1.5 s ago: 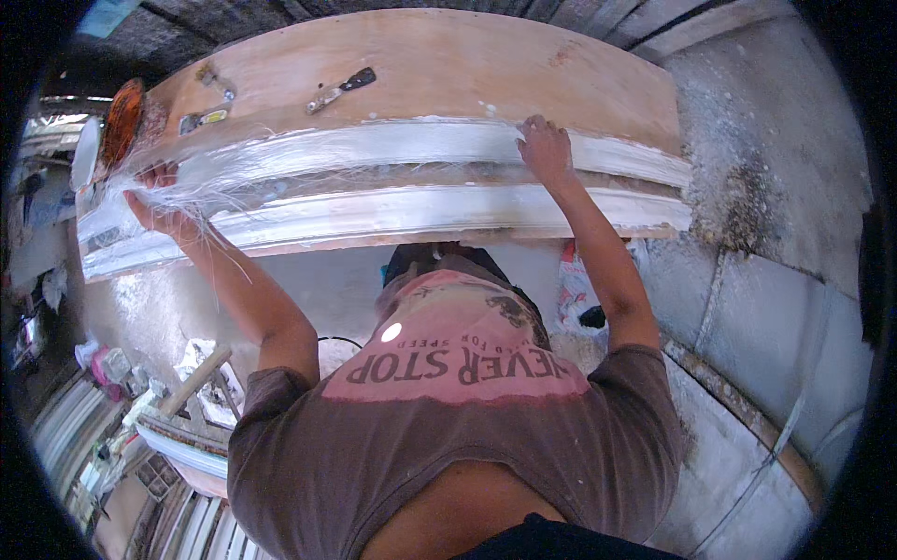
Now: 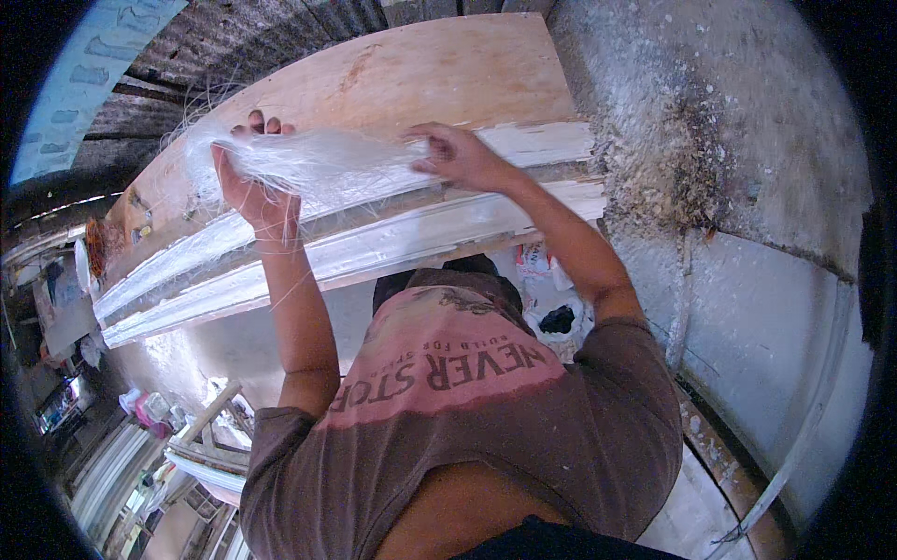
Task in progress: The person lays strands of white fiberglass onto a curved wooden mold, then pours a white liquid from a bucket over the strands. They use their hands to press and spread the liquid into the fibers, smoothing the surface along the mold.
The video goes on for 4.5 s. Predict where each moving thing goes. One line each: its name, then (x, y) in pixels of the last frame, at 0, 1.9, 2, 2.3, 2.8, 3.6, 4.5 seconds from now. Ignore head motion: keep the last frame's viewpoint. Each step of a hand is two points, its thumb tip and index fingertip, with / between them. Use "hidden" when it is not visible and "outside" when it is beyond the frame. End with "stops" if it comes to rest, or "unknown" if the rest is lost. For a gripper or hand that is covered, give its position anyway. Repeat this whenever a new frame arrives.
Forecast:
bundle of white fiberglass strands: (287, 160) (229, 234) (226, 233) (207, 239) (230, 210) (128, 276) (174, 232)
left hand: (216, 148)/(240, 133) (191, 227)/(193, 221) (190, 228)/(191, 221) (174, 232)/(178, 231) (191, 206)/(197, 206) (106, 271)/(108, 256) (148, 229)/(152, 218)
right hand: (419, 172)/(411, 143) (444, 161)/(449, 152) (451, 160)/(456, 150) (551, 142)/(559, 131) (335, 218)/(326, 158) (293, 192)/(306, 182) (332, 178)/(331, 170)

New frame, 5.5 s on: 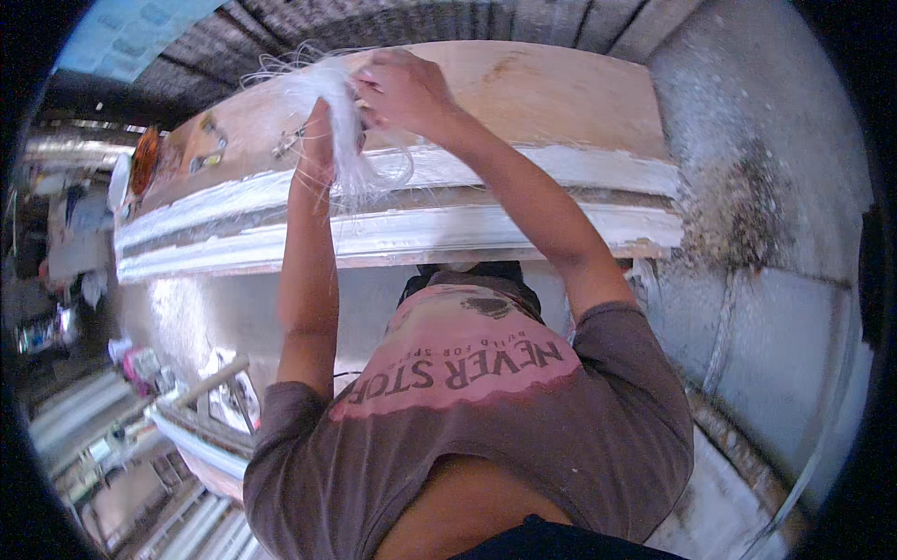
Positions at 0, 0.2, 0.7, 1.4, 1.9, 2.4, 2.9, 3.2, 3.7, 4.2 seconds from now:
bundle of white fiberglass strands: (331, 109) (294, 133) (220, 158) (194, 211) (212, 267) (203, 286) (169, 279) (127, 289) (83, 297) (70, 293)
left hand: (315, 97)/(350, 100) (258, 126)/(277, 104) (188, 160)/(198, 139) (160, 217)/(169, 203) (175, 271)/(180, 268) (194, 295)/(199, 273) (145, 285)/(149, 276) (109, 297)/(111, 286) (75, 302)/(76, 296) (64, 294)/(65, 287)
right hand: (359, 94)/(371, 82) (361, 130)/(359, 136) (469, 152)/(469, 150) (579, 137)/(596, 134) (466, 146)/(477, 138) (297, 212)/(288, 169) (224, 256)/(228, 241) (163, 262)/(167, 256) (112, 270)/(113, 268) (131, 267)/(130, 260)

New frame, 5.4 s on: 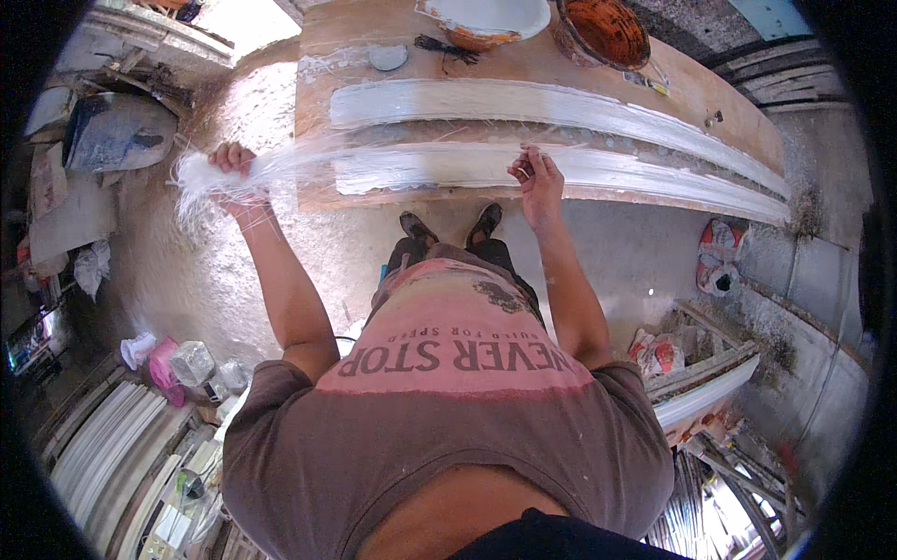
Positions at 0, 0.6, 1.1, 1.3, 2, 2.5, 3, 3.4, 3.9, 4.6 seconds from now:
bundle of white fiberglass strands: (231, 179) (179, 227) (242, 170) (331, 135) (196, 194) (238, 156) (157, 215) (276, 144) (440, 127) (445, 158)
left hand: (202, 173)/(212, 163) (156, 220)/(161, 211) (205, 160)/(219, 148) (291, 128)/(302, 100) (184, 184)/(198, 169) (202, 144)/(223, 127) (136, 214)/(142, 203) (245, 142)/(262, 121) (421, 100)/(442, 92) (424, 141)/(431, 123)
right hand: (537, 152)/(526, 149) (607, 169)/(600, 181) (529, 160)/(550, 120) (428, 181)/(435, 127) (550, 168)/(549, 135) (426, 162)/(422, 146) (507, 177)/(493, 161) (482, 169)/(488, 156) (615, 148)/(597, 169) (696, 182)/(694, 181)

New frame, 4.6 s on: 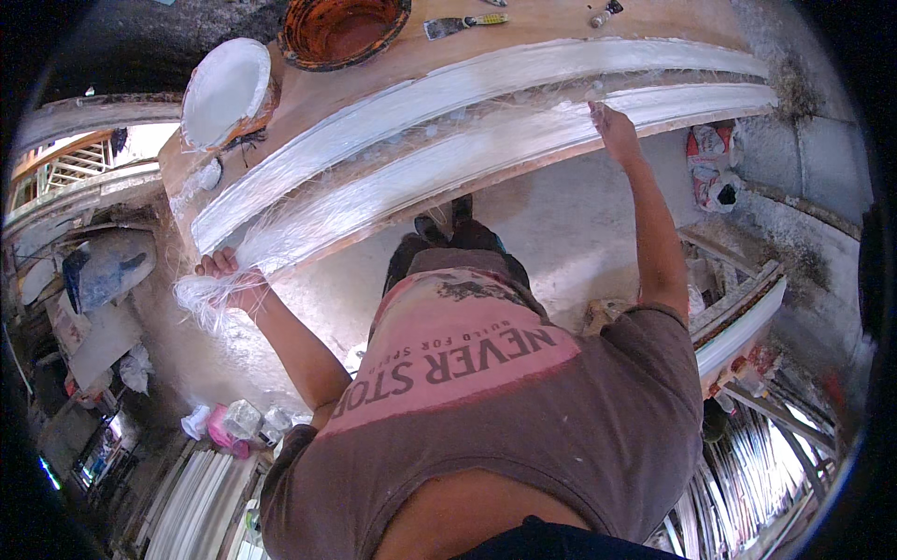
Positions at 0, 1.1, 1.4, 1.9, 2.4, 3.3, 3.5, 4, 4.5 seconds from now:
bundle of white fiberglass strands: (224, 284) (324, 225) (322, 221) (293, 223) (314, 182) (246, 228) (277, 195) (197, 360) (293, 195)
left hand: (198, 290)/(202, 268) (278, 229)/(287, 209) (281, 234)/(279, 206) (252, 228)/(255, 208) (263, 177)/(273, 172) (209, 238)/(221, 204) (223, 211)/(243, 175) (174, 341)/(176, 312) (254, 205)/(275, 174)
right hand: (595, 111)/(598, 108) (596, 112)/(602, 82) (587, 142)/(586, 114) (518, 146)/(518, 135) (418, 173)/(403, 136) (438, 172)/(421, 117) (395, 182)/(374, 138) (474, 160)/(467, 148) (475, 168)/(467, 124)

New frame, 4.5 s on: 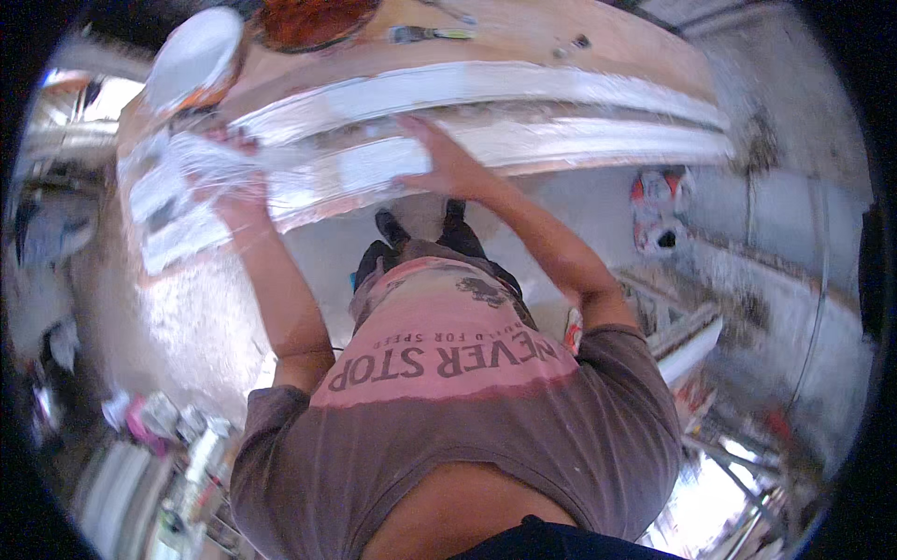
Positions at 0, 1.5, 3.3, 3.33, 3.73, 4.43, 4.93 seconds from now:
bundle of white fiberglass strands: (221, 164) (536, 99) (535, 144) (537, 143) (596, 132) (456, 146) (643, 112)
left hand: (185, 167)/(209, 140) (483, 73)/(510, 69) (515, 119)/(531, 113) (516, 122)/(531, 112) (583, 103)/(593, 104) (421, 124)/(443, 114) (640, 90)/(651, 90)
right hand: (402, 169)/(402, 124) (638, 146)/(631, 140) (694, 145)/(693, 136) (696, 147)/(695, 137) (663, 128)/(658, 109) (643, 149)/(635, 133) (652, 149)/(646, 114)

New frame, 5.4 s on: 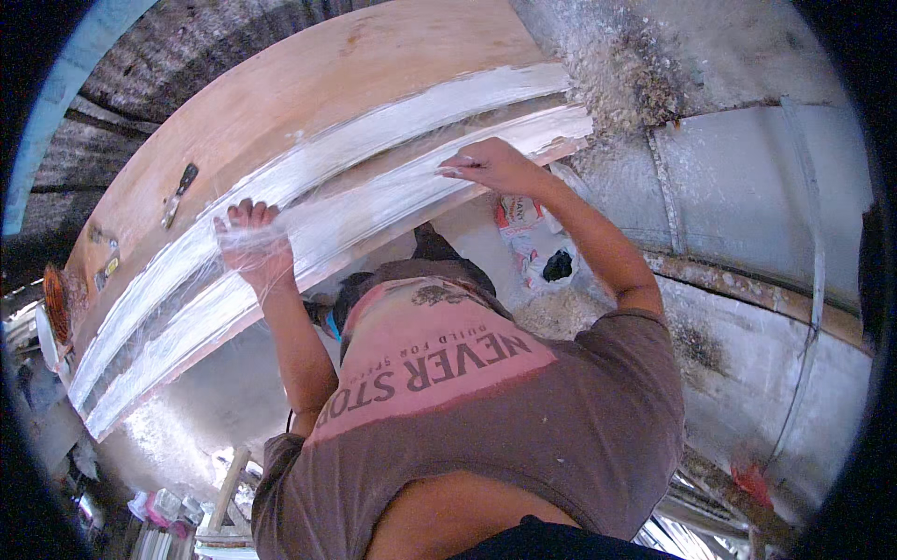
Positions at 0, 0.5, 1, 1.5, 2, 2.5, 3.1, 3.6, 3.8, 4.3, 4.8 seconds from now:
bundle of white fiberglass strands: (259, 238) (303, 215) (375, 157) (251, 277) (291, 209) (166, 364) (311, 205) (232, 263) (209, 312) (331, 171) (330, 177)
left hand: (217, 220)/(236, 219) (260, 200)/(275, 193) (341, 134)/(357, 135) (213, 274)/(221, 261) (247, 198)/(273, 178) (147, 355)/(152, 349) (280, 182)/(307, 171) (193, 258)/(199, 253) (175, 295)/(181, 292) (316, 151)/(334, 136) (321, 158)/(310, 150)
right hand: (453, 176)/(443, 168) (561, 135)/(548, 104) (497, 151)/(485, 141) (540, 131)/(526, 112) (402, 198)/(379, 174) (403, 207)/(389, 204) (370, 233)/(346, 180) (471, 161)/(458, 151) (484, 159)/(467, 141) (405, 190)/(391, 157) (556, 125)/(549, 120)

